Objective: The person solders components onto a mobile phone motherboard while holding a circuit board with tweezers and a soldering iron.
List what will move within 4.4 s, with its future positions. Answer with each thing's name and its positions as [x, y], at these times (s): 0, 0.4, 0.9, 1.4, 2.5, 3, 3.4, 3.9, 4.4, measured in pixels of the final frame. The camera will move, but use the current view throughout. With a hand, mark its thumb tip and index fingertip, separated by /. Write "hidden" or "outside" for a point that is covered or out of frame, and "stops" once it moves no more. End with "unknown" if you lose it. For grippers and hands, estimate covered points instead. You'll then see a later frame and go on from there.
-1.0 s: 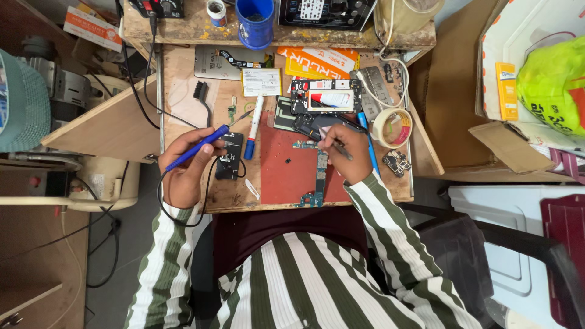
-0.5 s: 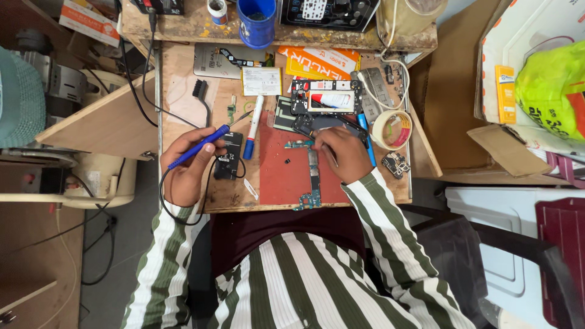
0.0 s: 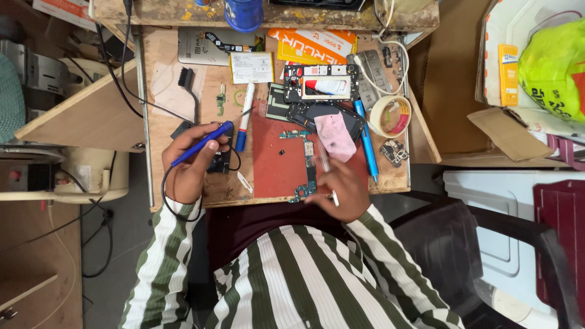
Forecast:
blue soldering iron: [210, 138] [213, 136] [209, 136] [196, 128] [174, 121] stops
metal tweezers: [328, 175] [315, 168] [320, 162] [338, 157] outside outside outside outside outside
left hand: [215, 142]/[217, 127] [216, 143]/[217, 128] [212, 143]/[213, 126] [196, 135]/[197, 119] [174, 128]/[174, 111] stops
right hand: [313, 197]/[324, 182] [301, 203]/[315, 188] [304, 205]/[315, 179] [325, 156]/[321, 146] outside outside outside outside outside

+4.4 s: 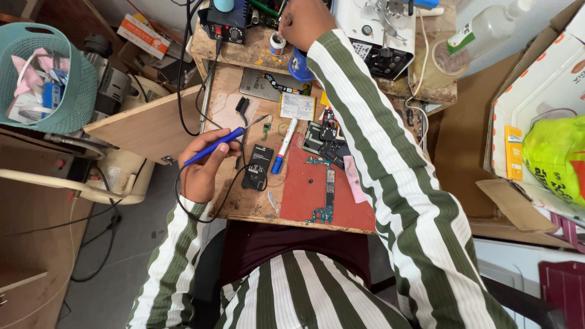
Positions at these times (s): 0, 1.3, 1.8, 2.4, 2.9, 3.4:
blue soldering iron: [225, 140] [226, 138] [236, 149] [257, 184] stops
metal tweezers: [284, 18] [355, 77] [385, 128] [397, 176] stops
left hand: [225, 145]/[229, 131] [226, 145]/[228, 131] [232, 157]/[238, 141] [242, 195]/[257, 175] stops
right hand: [284, 29]/[284, 28] [347, 83]/[350, 76] [382, 136]/[384, 126] [398, 186]/[400, 173] [395, 186]/[400, 173] [398, 189]/[403, 176]

